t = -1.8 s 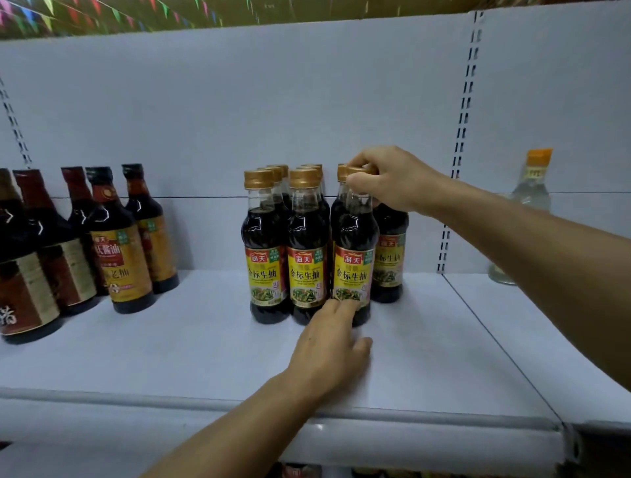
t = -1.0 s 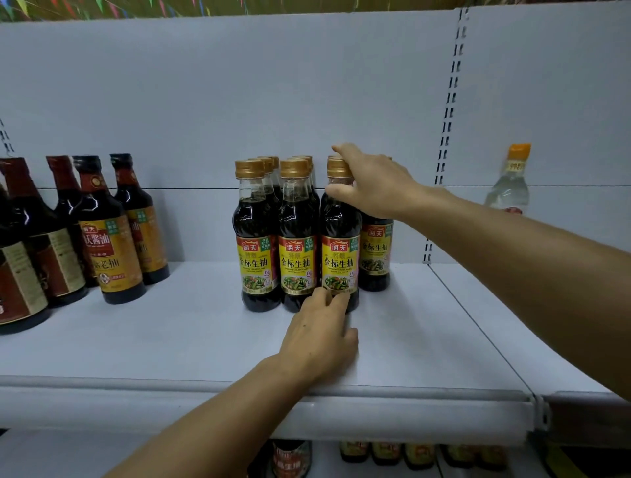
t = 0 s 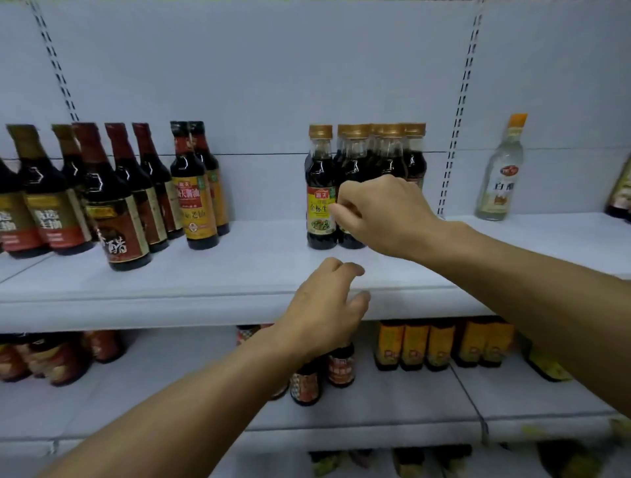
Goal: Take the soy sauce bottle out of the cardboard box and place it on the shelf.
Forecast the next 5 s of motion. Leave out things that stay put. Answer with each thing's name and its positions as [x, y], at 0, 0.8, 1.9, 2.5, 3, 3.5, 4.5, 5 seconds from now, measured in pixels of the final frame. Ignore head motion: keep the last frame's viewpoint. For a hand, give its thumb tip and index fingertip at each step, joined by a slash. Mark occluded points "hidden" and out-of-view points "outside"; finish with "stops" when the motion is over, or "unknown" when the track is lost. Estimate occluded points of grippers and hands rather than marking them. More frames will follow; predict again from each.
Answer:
left hand: [367, 283]/[363, 258] [261, 407]/[264, 412] outside outside outside outside outside outside
right hand: [332, 201]/[351, 214] [233, 352]/[256, 361] outside outside outside outside outside outside

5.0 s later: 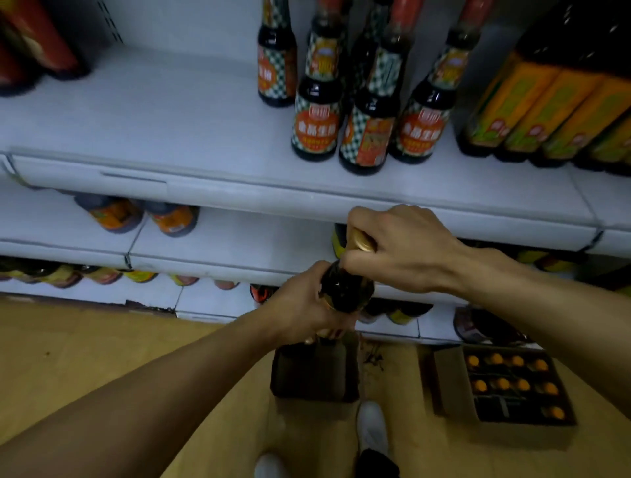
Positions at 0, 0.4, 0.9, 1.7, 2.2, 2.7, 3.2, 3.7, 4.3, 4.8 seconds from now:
gold-capped soy sauce bottle with yellow label: [346, 286] [388, 192] outside hidden outside outside outside outside outside outside
left hand: [357, 318]/[348, 269] [415, 238]/[404, 159] unknown
right hand: [346, 259]/[368, 247] [412, 35]/[440, 0] unknown

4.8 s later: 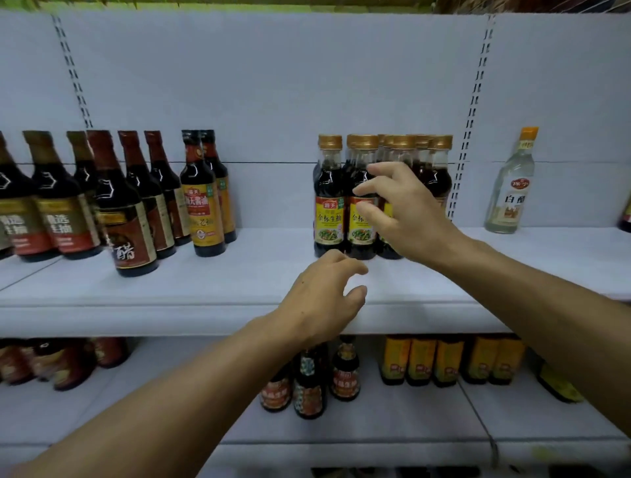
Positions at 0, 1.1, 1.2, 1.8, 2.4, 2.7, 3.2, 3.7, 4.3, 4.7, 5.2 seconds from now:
gold-capped soy sauce bottle with yellow label: hidden outside outside outside outside outside outside outside outside outside [209, 461]
left hand: [367, 280]/[369, 259] [254, 470]/[260, 455] outside/[258, 477] outside outside outside outside outside outside outside [244, 469]/[236, 418]
right hand: [360, 202]/[355, 189] [242, 424]/[243, 431] [246, 445]/[246, 454] outside outside outside outside outside outside outside [195, 408]/[218, 390]

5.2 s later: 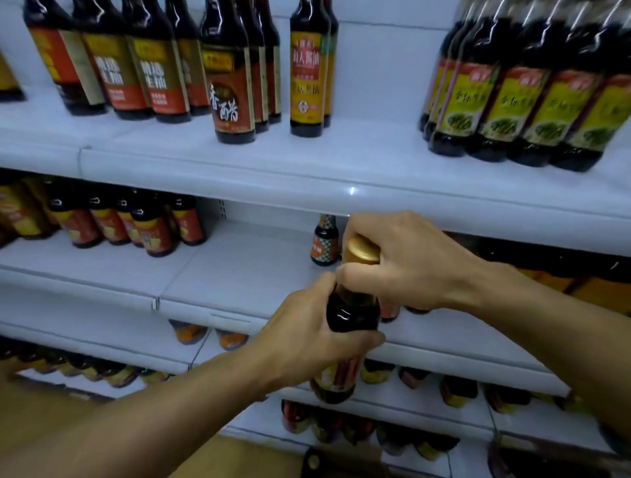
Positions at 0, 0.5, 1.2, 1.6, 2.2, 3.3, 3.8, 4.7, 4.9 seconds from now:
gold-capped soy sauce bottle with yellow label: [349, 320] [457, 208] outside [563, 30] [519, 67] [506, 72] [501, 70] [504, 68] [508, 65]
left hand: [381, 336]/[363, 290] [511, 215]/[466, 167] [566, 111]/[561, 67] [544, 128]/[517, 91] [512, 146]/[477, 114] [502, 139]/[475, 116] [497, 137]/[471, 116] [488, 144]/[468, 119] [484, 145]/[468, 116]
right hand: [337, 268]/[357, 257] [446, 91]/[469, 96] outside outside outside outside outside outside outside

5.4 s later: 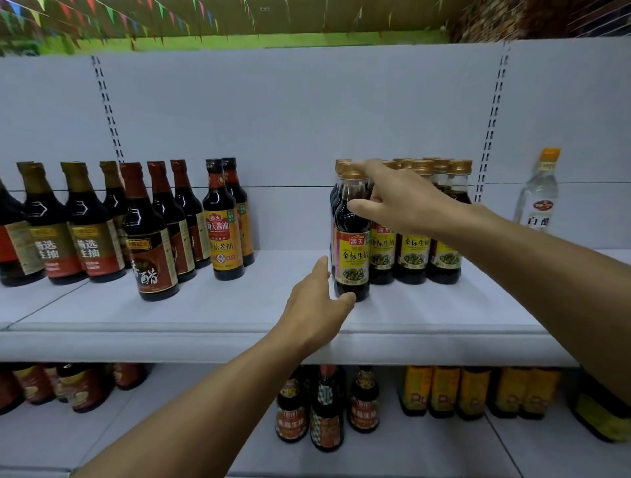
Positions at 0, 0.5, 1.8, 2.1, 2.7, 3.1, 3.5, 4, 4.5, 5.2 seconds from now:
left hand: [352, 289]/[327, 250] [307, 365]/[292, 306] outside outside outside outside outside outside outside outside
right hand: [349, 198]/[352, 157] [298, 290]/[303, 269] outside outside outside outside outside outside outside outside

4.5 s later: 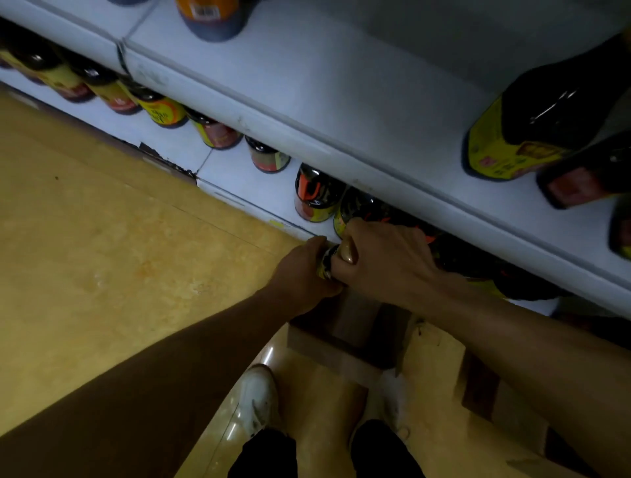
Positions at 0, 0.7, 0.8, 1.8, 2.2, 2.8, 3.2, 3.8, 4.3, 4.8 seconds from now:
left hand: [343, 286]/[327, 239] [557, 231]/outside unknown

